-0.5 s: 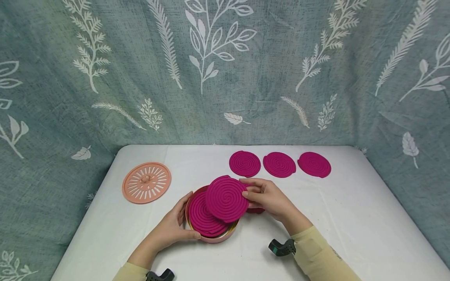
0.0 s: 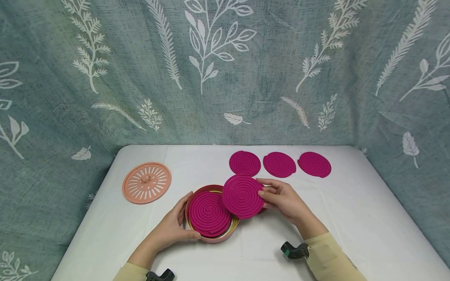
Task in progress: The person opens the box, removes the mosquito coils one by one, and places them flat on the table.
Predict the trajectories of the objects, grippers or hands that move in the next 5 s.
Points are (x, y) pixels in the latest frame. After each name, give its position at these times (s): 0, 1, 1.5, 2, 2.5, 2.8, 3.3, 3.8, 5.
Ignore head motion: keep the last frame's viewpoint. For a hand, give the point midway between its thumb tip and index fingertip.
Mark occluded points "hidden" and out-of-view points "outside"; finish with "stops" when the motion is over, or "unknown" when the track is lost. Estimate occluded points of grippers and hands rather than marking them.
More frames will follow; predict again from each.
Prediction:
magenta spiral mosquito coil: (243, 196) (270, 195) (279, 194) (287, 193) (289, 193) stops
right hand: (261, 185) (290, 188) (299, 188) (305, 189) (307, 189) (308, 190) (309, 191) (311, 191) (316, 193)

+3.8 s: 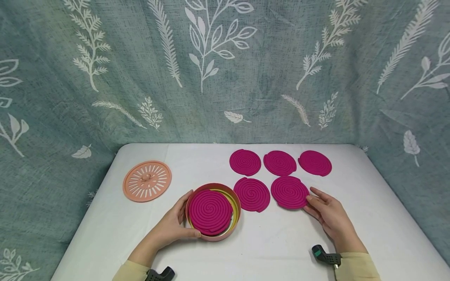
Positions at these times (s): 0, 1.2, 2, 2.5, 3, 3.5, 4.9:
right hand: (311, 190) (317, 191) (320, 191) (320, 188) (312, 183) (300, 179) (245, 182)

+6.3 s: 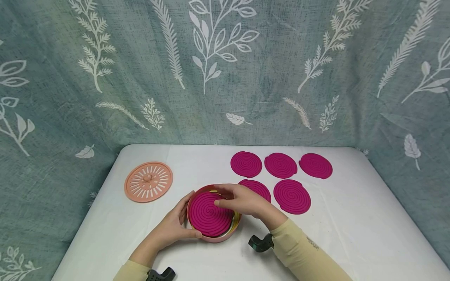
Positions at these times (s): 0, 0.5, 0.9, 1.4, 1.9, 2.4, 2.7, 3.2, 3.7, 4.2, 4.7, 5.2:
magenta spiral mosquito coil: (210, 213) (209, 214) (209, 213) (209, 213) (209, 213) (209, 213) (210, 213) (214, 211) (220, 204) (235, 197) (250, 194) (268, 192)
right hand: (219, 192) (222, 190) (224, 185) (225, 190) (226, 194) (226, 198) (227, 198) (231, 196) (240, 191) (255, 185) (270, 185) (288, 186)

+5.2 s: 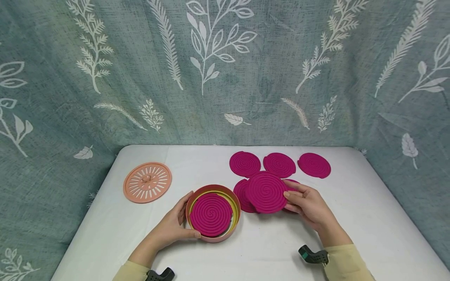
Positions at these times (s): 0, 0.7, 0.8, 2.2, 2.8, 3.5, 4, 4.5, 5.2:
magenta spiral mosquito coil: (266, 192) (288, 192) (292, 192) (325, 189) (332, 191) (331, 194) (331, 196) (330, 196) (325, 198)
right hand: (287, 186) (307, 187) (310, 187) (343, 189) (351, 194) (349, 195) (350, 197) (357, 199) (359, 196)

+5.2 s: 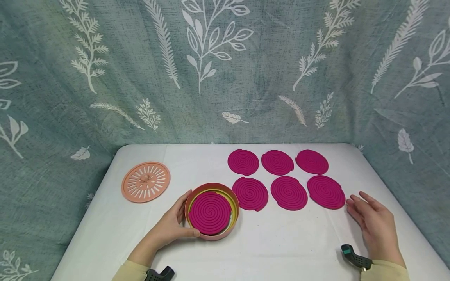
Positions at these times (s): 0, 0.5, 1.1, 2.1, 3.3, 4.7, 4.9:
right hand: (356, 192) (339, 182) (304, 168) (255, 172) (224, 183) (214, 188) (215, 186)

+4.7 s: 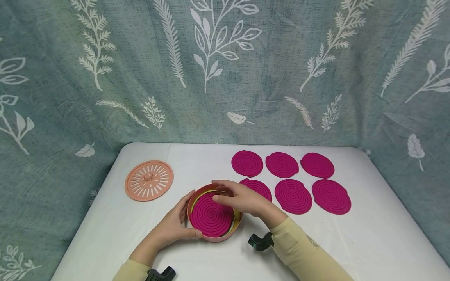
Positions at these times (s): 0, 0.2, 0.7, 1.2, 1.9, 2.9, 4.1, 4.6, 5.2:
magenta spiral mosquito coil: (212, 215) (212, 215) (212, 215) (212, 215) (213, 215) (215, 214) (229, 201) (241, 201) (255, 204)
right hand: (218, 189) (219, 186) (223, 184) (225, 185) (227, 195) (231, 196) (250, 187) (263, 190) (278, 195)

